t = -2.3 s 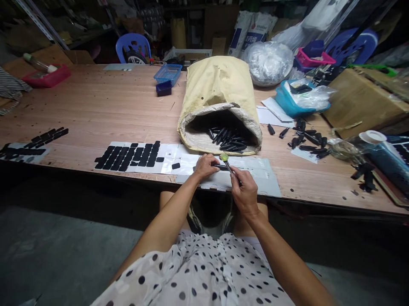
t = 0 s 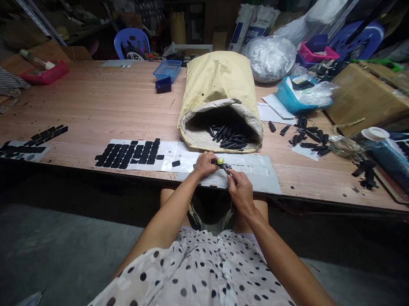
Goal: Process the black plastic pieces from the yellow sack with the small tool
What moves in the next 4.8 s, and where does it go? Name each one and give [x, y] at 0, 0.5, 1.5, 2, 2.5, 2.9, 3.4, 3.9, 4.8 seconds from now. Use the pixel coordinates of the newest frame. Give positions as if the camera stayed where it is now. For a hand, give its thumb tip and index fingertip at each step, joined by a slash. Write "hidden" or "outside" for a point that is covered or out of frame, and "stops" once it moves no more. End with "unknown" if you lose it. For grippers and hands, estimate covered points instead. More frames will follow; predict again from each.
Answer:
small hammer with yellow-green head: [229, 173] [260, 165] [254, 165] [252, 164] [252, 165] [252, 164] [253, 163] [242, 169] [260, 164]
black plastic piece: [220, 165] [223, 165] [230, 178] hidden hidden hidden hidden hidden hidden
black plastic piece: hidden hidden hidden hidden hidden [212, 131] [225, 166] stops
left hand: [218, 167]/[220, 164] [217, 166]/[221, 163] [222, 178]/[224, 179] [207, 206]/[207, 201] [210, 132]/[209, 136] [212, 134]/[210, 132] [223, 170]/[223, 165] stops
right hand: [231, 174]/[226, 169] [258, 165]/[255, 160] [254, 165]/[251, 161] [253, 166]/[252, 161] [253, 166]/[252, 163] [253, 167]/[253, 163] [254, 166]/[253, 161] [245, 172]/[238, 163] [261, 166]/[256, 158]

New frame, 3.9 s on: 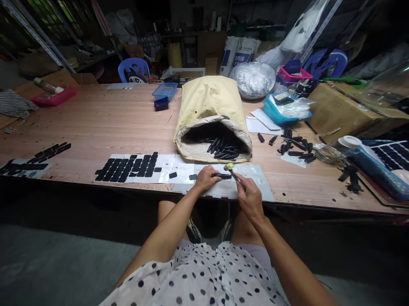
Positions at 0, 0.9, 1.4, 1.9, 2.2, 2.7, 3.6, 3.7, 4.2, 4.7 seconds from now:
small hammer with yellow-green head: [236, 178] [254, 172] [252, 171] [251, 170] [250, 170] [250, 170] [242, 175] [234, 182] [234, 185] [254, 168]
black plastic piece: [222, 176] [222, 176] [226, 189] hidden hidden hidden hidden hidden hidden hidden
left hand: [220, 177]/[221, 174] [219, 178]/[221, 175] [222, 193]/[224, 190] [203, 222]/[207, 216] [225, 202]/[219, 205] [211, 140]/[210, 144] [218, 179]/[218, 176] stops
right hand: [239, 181]/[233, 173] [255, 175]/[250, 167] [253, 172]/[250, 168] [253, 172]/[251, 167] [252, 172]/[250, 169] [252, 173]/[250, 168] [243, 179]/[238, 169] [235, 183]/[229, 174] [235, 188]/[229, 178] [255, 170]/[250, 164]

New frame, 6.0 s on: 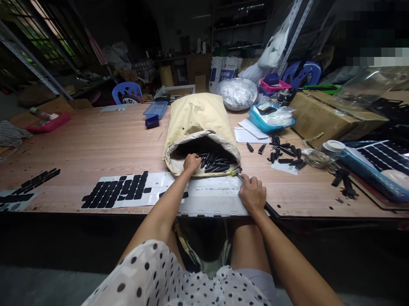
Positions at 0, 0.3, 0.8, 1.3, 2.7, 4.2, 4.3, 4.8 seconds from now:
small hammer with yellow-green head: [243, 180] [244, 181] [246, 180] [226, 199] [242, 178] stops
black plastic piece: hidden [198, 158] [211, 189] [212, 189] [221, 209] hidden hidden hidden
black plastic piece: hidden hidden hidden hidden hidden [207, 157] [204, 159] [212, 190]
left hand: [199, 159]/[199, 159] [198, 161]/[197, 161] [212, 193]/[212, 189] [214, 192]/[214, 189] [221, 214]/[222, 210] [206, 159]/[205, 158] [206, 164]/[204, 162] [211, 194]/[212, 187]
right hand: [244, 182]/[243, 175] [244, 183]/[243, 175] [246, 181]/[243, 175] [225, 200]/[219, 193] [244, 179]/[241, 175] stops

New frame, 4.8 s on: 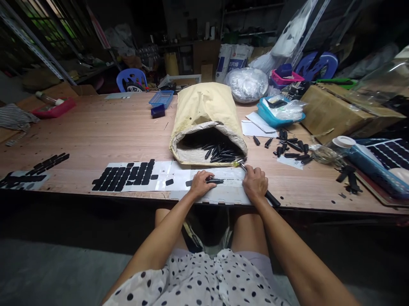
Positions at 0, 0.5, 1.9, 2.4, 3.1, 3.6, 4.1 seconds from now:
small hammer with yellow-green head: [247, 172] [226, 186] [247, 172] [246, 172] [247, 172] [248, 172] [233, 183]
black plastic piece: [215, 181] [214, 180] [230, 226] hidden hidden hidden hidden
black plastic piece: hidden hidden hidden hidden [208, 151] [215, 182] [216, 181]
left hand: [214, 184]/[215, 178] [215, 184]/[216, 180] [224, 225]/[225, 220] [208, 235]/[213, 230] [206, 156]/[206, 154] [214, 186]/[214, 182] [216, 184]/[215, 181]
right hand: [247, 172]/[245, 167] [227, 187]/[220, 179] [247, 174]/[245, 168] [248, 173]/[246, 168] [247, 175]/[246, 169] [247, 174]/[247, 168] [234, 183]/[228, 175]

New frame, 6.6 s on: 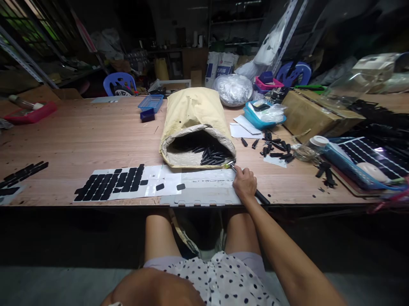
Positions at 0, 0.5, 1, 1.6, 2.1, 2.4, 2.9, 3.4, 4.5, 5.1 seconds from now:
small hammer with yellow-green head: [236, 173] [238, 173] [238, 174] [237, 173] [242, 173] [222, 186] [218, 189] [238, 176] stops
black plastic piece: hidden hidden hidden [209, 170] [208, 184] [209, 184] [207, 183] [209, 183] hidden hidden
right hand: [238, 174]/[235, 168] [238, 175]/[236, 169] [238, 175]/[236, 169] [238, 175]/[236, 169] [241, 175]/[238, 169] [223, 185]/[219, 178] [217, 190]/[211, 183] [237, 179]/[233, 171] [239, 174]/[237, 169] [238, 175]/[237, 169]

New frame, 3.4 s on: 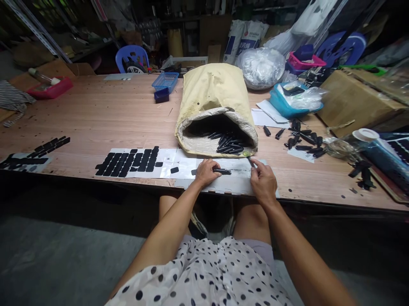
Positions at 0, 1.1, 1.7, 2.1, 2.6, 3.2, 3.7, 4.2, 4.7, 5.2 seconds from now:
small hammer with yellow-green head: [254, 167] [254, 163] [252, 164] [252, 162] [253, 163] [234, 179] [238, 179] [254, 165] stops
black plastic piece: hidden hidden hidden [216, 139] [219, 169] [219, 169] [221, 169] [220, 170] hidden hidden
right hand: [253, 169]/[248, 161] [254, 164]/[252, 159] [252, 165]/[252, 160] [252, 165]/[252, 159] [253, 164]/[251, 159] [233, 180]/[226, 171] [239, 180]/[232, 171] [255, 166]/[251, 160] stops

